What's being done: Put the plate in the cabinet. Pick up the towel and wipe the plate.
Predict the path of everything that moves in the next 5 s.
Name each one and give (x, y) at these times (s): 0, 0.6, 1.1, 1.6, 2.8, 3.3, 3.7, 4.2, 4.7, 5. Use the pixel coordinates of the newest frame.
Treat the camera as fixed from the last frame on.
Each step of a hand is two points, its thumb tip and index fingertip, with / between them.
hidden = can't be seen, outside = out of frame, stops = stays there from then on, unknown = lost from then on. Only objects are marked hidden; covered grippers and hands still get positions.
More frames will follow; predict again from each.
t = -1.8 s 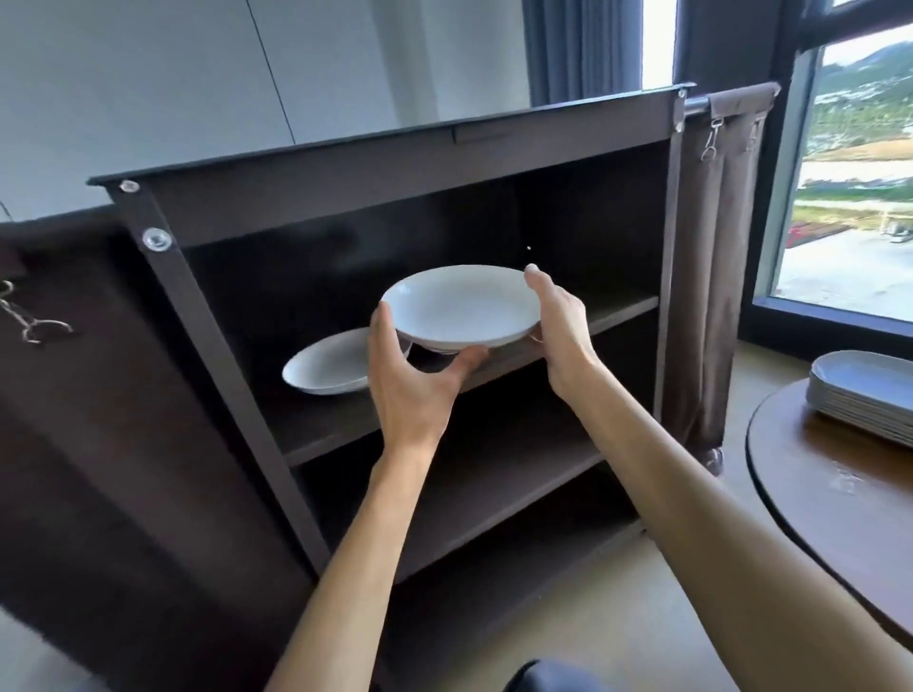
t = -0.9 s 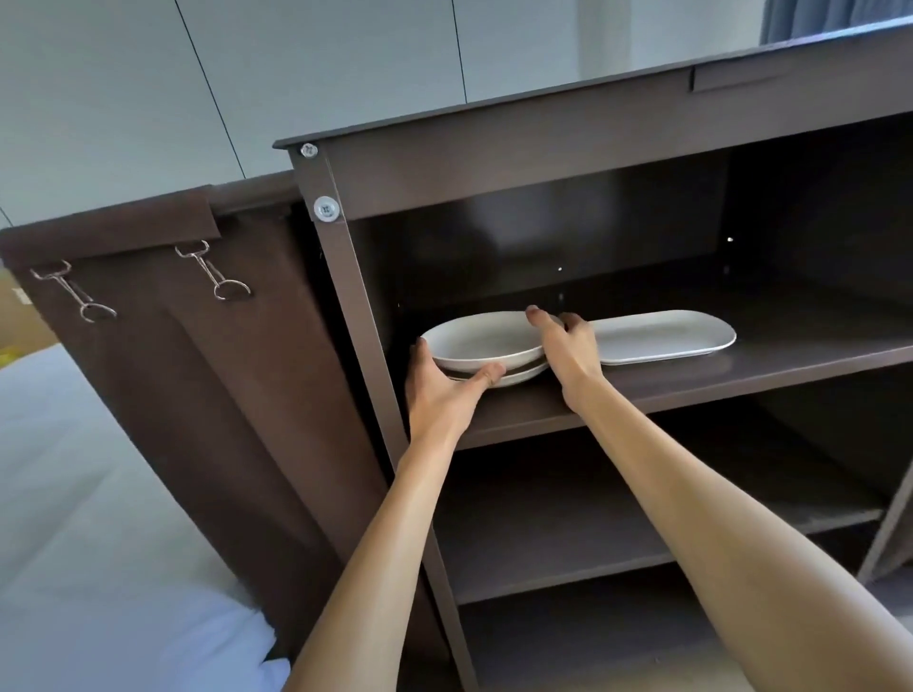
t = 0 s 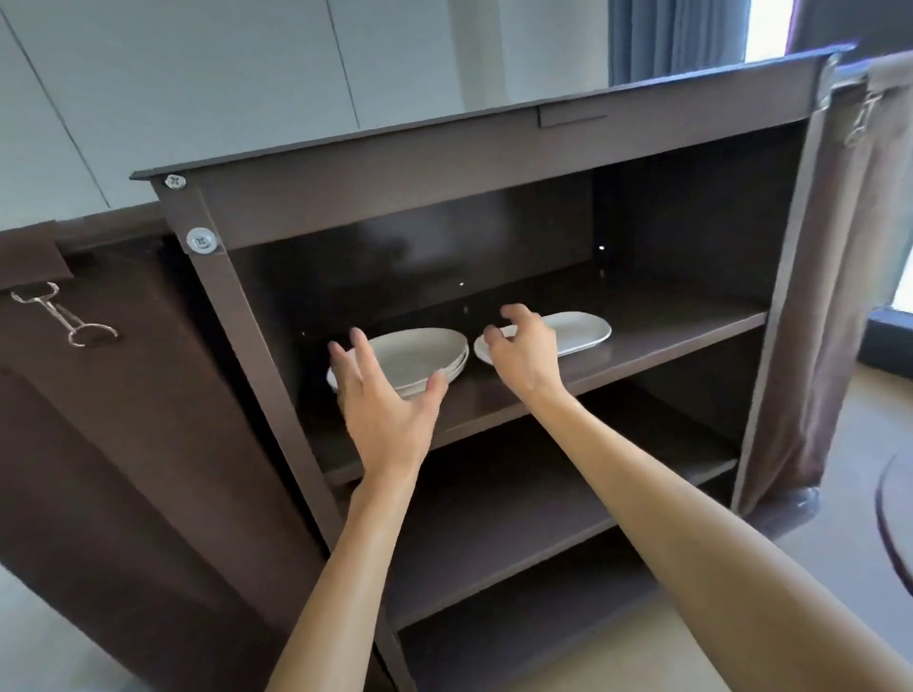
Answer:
left hand: (439, 369)/(353, 328) outside outside outside outside outside outside outside outside outside
right hand: (489, 326)/(502, 309) outside outside outside outside outside outside outside outside outside

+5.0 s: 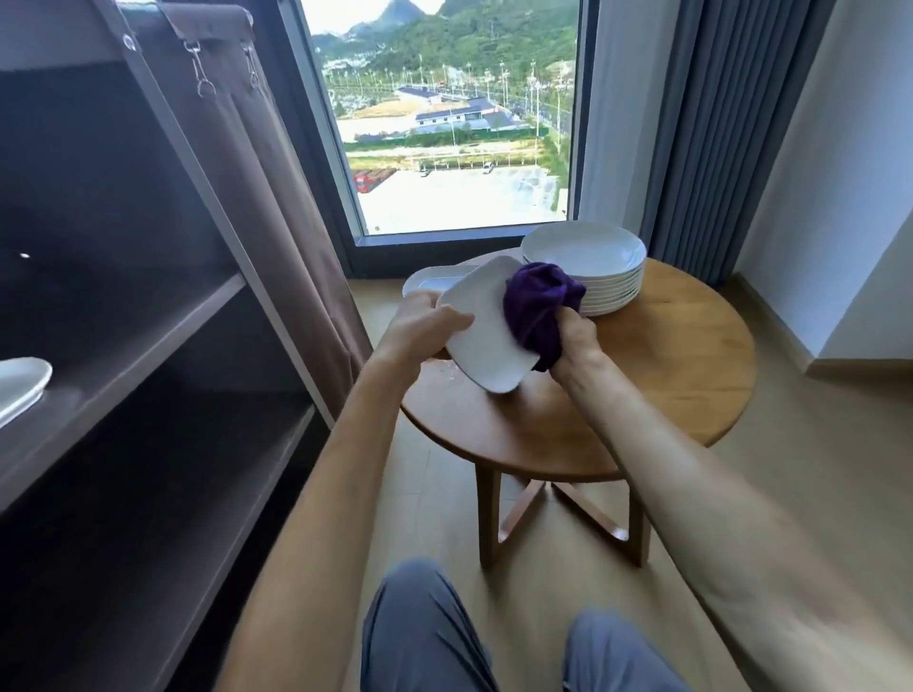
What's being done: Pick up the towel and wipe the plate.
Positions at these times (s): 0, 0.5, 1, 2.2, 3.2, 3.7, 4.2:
oblong white plate: (492, 324) (481, 293) (468, 275) (469, 294) (451, 280) (497, 307) (495, 308)
purple towel: (539, 307) (542, 265) (510, 237) (522, 295) (575, 269) (546, 269) (538, 270)
left hand: (468, 314)/(467, 318) (469, 322)/(452, 293) (486, 278)/(460, 248) (467, 303)/(451, 285) (412, 307)/(417, 295) (493, 350)/(497, 346) (511, 260)/(531, 277)
right hand: (535, 311)/(542, 307) (550, 273)/(549, 259) (497, 224)/(496, 239) (515, 293)/(524, 297) (595, 222)/(580, 228) (551, 236)/(546, 241) (544, 221)/(546, 233)

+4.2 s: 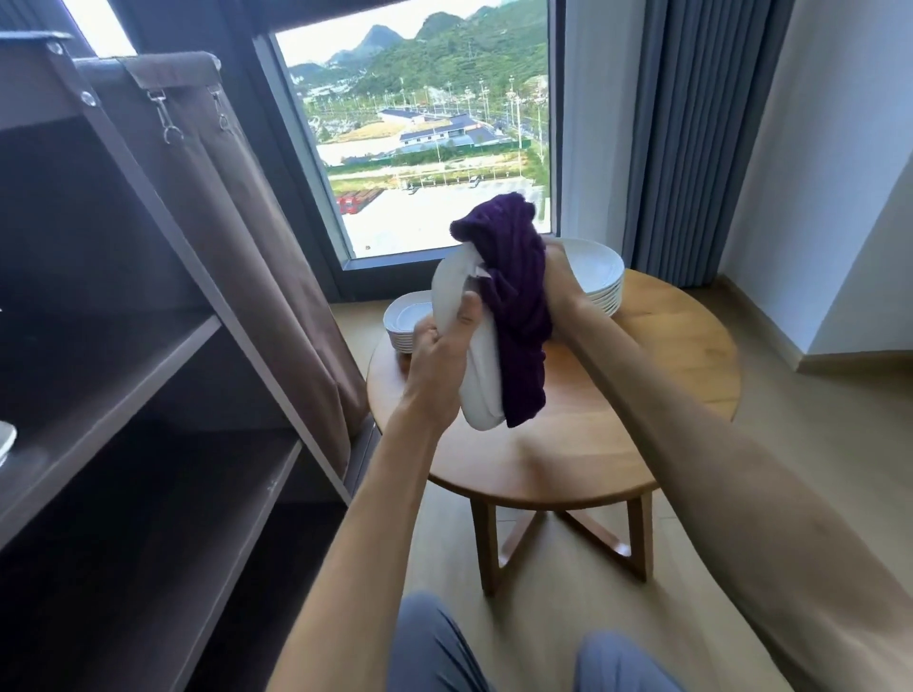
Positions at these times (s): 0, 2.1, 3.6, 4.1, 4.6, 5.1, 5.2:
oblong white plate: (471, 337) (480, 364) hidden hidden (422, 341) (462, 359) (424, 333)
purple towel: (511, 297) (549, 373) (461, 381) (490, 301) (488, 379) (448, 306) (451, 340)
left hand: (480, 291)/(501, 308) (447, 351)/(392, 300) unknown
right hand: (514, 247)/(516, 260) (567, 321)/(542, 324) (445, 382)/(450, 365) (464, 290)/(473, 291) (474, 366)/(483, 361) (433, 307)/(447, 323) (443, 342)/(464, 353)

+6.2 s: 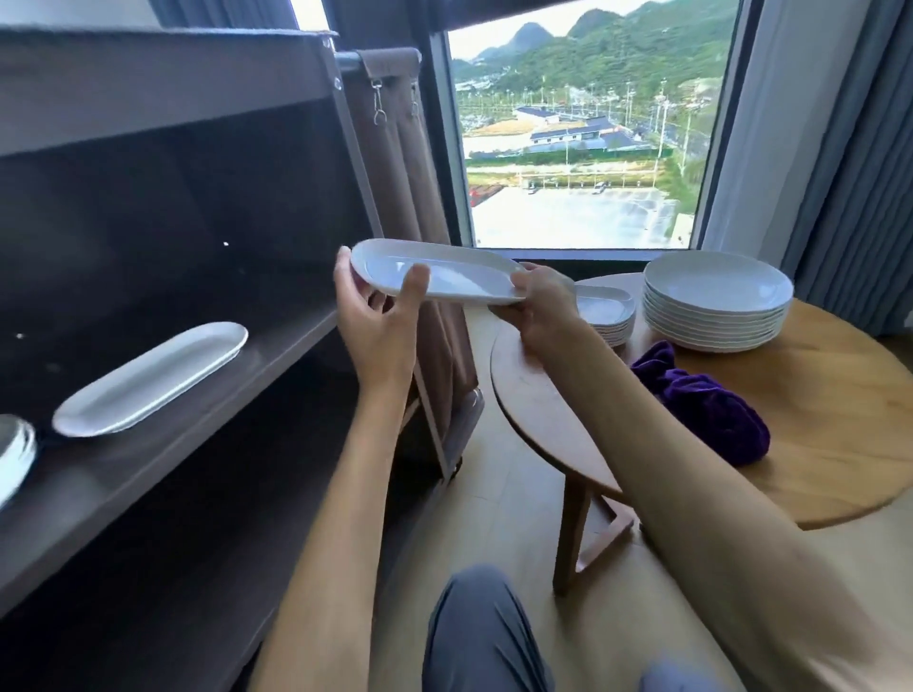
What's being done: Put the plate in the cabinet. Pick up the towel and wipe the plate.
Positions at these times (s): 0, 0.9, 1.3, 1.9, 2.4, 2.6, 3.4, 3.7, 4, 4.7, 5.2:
oblong white plate: (437, 273) (175, 344) (192, 350) (232, 339) (216, 351) (220, 335) stops
oblong white plate: (596, 304) (596, 304) (596, 304) (596, 304) (596, 304) (596, 304) (596, 304) (596, 304) (596, 304) (570, 301) (565, 307)
purple towel: (700, 407) (700, 407) (700, 407) (700, 407) (700, 407) (700, 407) (700, 407) (674, 413) (673, 406) (676, 398) (664, 394)
left hand: (425, 264)/(348, 248) (144, 353)/(58, 371) (159, 369)/(67, 378) (207, 370)/(128, 362) (202, 370)/(111, 356) (250, 301)/(184, 274) (544, 327)/(529, 322) (539, 320)/(522, 324) (545, 309)/(518, 314) (533, 306)/(535, 301) (532, 322)/(539, 309)
right hand: (499, 284)/(503, 276) (182, 282)/(219, 304) (220, 322)/(228, 312) (256, 311)/(262, 306) (236, 301)/(256, 293) (290, 264)/(299, 253) (655, 343)/(655, 371) (626, 365)/(645, 363) (636, 355)/(647, 355) (638, 345)/(649, 341) (668, 376)/(683, 370)

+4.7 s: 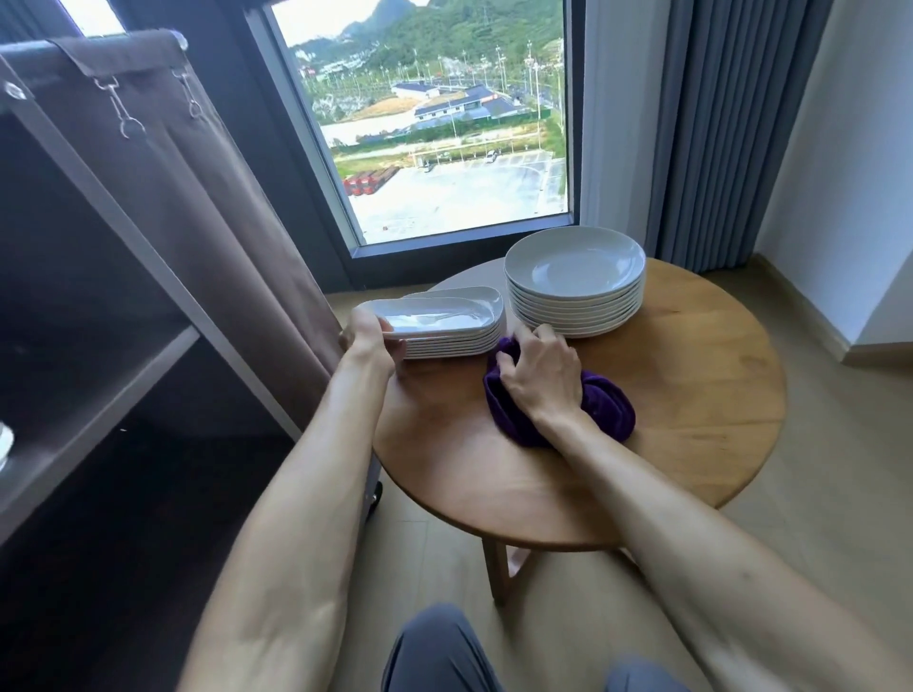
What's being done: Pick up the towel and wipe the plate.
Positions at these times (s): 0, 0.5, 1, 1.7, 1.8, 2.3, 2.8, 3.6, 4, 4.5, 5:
oblong white plate: (425, 314) (420, 322) (467, 338) (485, 343) (503, 339) (468, 367) (443, 327) (448, 300) (457, 344) (467, 306) (458, 329)
purple towel: (553, 399) (540, 396) (538, 249) (523, 333) (502, 327) (501, 367) (507, 327) (533, 340) (513, 383) (496, 368) (533, 365)
left hand: (385, 328)/(385, 322) (382, 352)/(390, 333) (412, 362)/(430, 342) (460, 354)/(474, 331) (467, 352)/(470, 323) (419, 361)/(462, 341) (408, 354)/(417, 336) (392, 338)/(380, 295) (438, 378)/(437, 361) (433, 359)/(440, 342) (411, 306)/(420, 312)
right hand: (504, 351)/(516, 342) (536, 383)/(552, 371) (558, 158)/(564, 184) (493, 281)/(491, 302) (481, 286)/(468, 307) (467, 381)/(470, 352) (492, 316)/(490, 292) (513, 347)/(515, 328) (493, 386)/(500, 364) (477, 360)/(484, 352) (517, 364)/(516, 343)

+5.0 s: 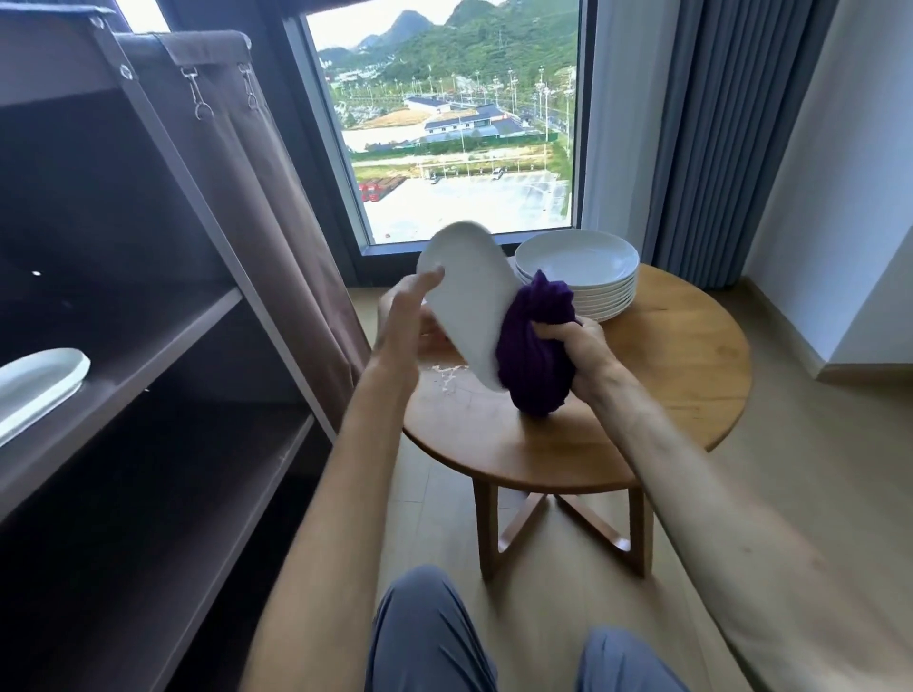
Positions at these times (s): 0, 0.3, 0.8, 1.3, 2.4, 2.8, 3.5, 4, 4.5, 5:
oblong white plate: (475, 304) (493, 299) (477, 351) (468, 301) (426, 300) (470, 339) (452, 345) (487, 368) (496, 383) (492, 337)
purple towel: (536, 344) (527, 364) (550, 332) (524, 360) (492, 378) (500, 336) (528, 390) (549, 355) (548, 357) (560, 313)
left hand: (446, 268)/(450, 278) (465, 318)/(478, 296) (455, 333)/(461, 336) (489, 316)/(472, 295) (393, 262)/(439, 275) (452, 287)/(493, 297) (432, 314)/(453, 314) (468, 356)/(466, 355) (487, 325)/(495, 341) (453, 298)/(467, 321)
right hand: (525, 334)/(525, 317) (516, 355)/(516, 338) (535, 317)/(531, 305) (516, 334)/(510, 337) (465, 356)/(475, 352) (490, 286)/(499, 304) (512, 359)/(525, 358) (532, 301)/(523, 301) (531, 306)/(542, 318) (550, 267)/(562, 282)

